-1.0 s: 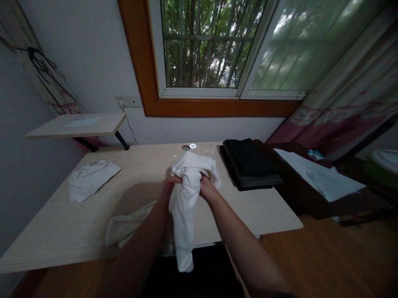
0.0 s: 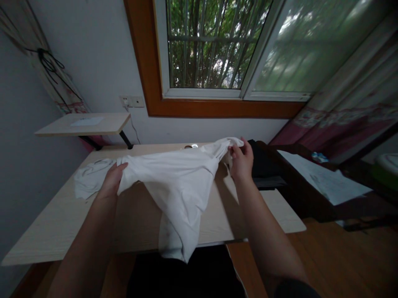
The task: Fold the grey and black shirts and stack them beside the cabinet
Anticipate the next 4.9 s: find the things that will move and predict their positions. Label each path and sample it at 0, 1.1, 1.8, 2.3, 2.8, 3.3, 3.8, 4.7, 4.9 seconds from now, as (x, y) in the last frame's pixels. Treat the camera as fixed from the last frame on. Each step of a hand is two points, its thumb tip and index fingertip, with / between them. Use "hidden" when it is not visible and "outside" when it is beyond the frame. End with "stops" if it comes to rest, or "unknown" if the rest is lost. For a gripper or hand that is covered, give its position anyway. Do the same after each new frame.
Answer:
large white shirt: (180, 182) (178, 186) (177, 187) (175, 184) (179, 182) (179, 191) (181, 198) (182, 217) (182, 217)
right hand: (234, 146)/(240, 139) (202, 179)/(203, 174) (184, 187)/(181, 187) (214, 167)/(215, 168) (240, 166)/(241, 168) (205, 190)/(197, 181) (204, 195)/(211, 203) (204, 183)/(207, 189) (210, 177)/(208, 174)

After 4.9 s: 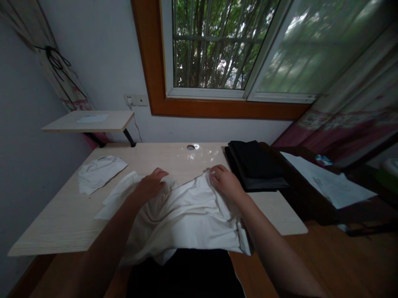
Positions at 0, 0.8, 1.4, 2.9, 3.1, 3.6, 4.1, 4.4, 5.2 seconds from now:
large white shirt: (183, 215) (184, 199) (182, 203) (180, 207) (180, 207) (179, 203) (177, 202) (178, 201) (177, 208)
left hand: (162, 183)/(168, 177) (146, 157)/(145, 153) (170, 181)/(173, 177) (158, 175)/(161, 170) (154, 172)/(154, 167) (156, 165)/(155, 158) (157, 163)/(156, 156) (157, 163)/(156, 156) (156, 170)/(157, 162)
right hand: (212, 176)/(210, 173) (229, 166)/(226, 164) (197, 184)/(193, 180) (200, 171)/(199, 164) (200, 169)/(199, 162) (197, 163)/(197, 156) unknown

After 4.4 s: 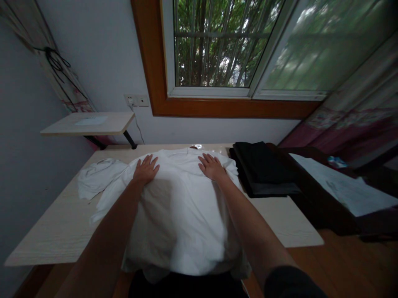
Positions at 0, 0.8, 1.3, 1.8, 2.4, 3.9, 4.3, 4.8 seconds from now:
large white shirt: (180, 207) (179, 214) (175, 216) (176, 216) (177, 215) (173, 208) (172, 208) (161, 212)
small crumpled white garment: (99, 176) (99, 176) (99, 176) (85, 177) stops
left hand: (158, 166)/(158, 159) (158, 174)/(159, 165) (132, 176)/(132, 168) (109, 174)/(110, 169) (145, 186)/(145, 181) (140, 171)/(137, 163) (140, 169)/(137, 161) (138, 167)/(137, 159)
right hand: (200, 165)/(200, 158) (204, 173)/(204, 165) (205, 175)/(205, 167) (206, 175)/(205, 167) (207, 176)/(207, 168) (200, 162)/(201, 155) (200, 170)/(200, 162) (196, 187)/(197, 177)

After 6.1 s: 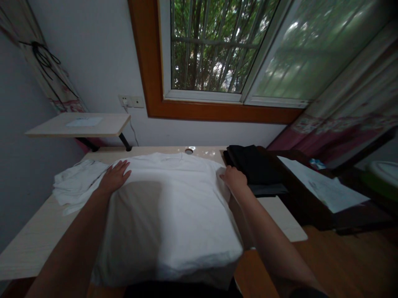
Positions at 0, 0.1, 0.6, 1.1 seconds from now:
left hand: (129, 172)/(130, 164) (129, 172)/(130, 164) (128, 172)/(130, 164) (141, 177)/(145, 169)
right hand: (223, 175)/(229, 172) (220, 177)/(229, 174) (222, 177)/(224, 170) (232, 167)/(232, 157)

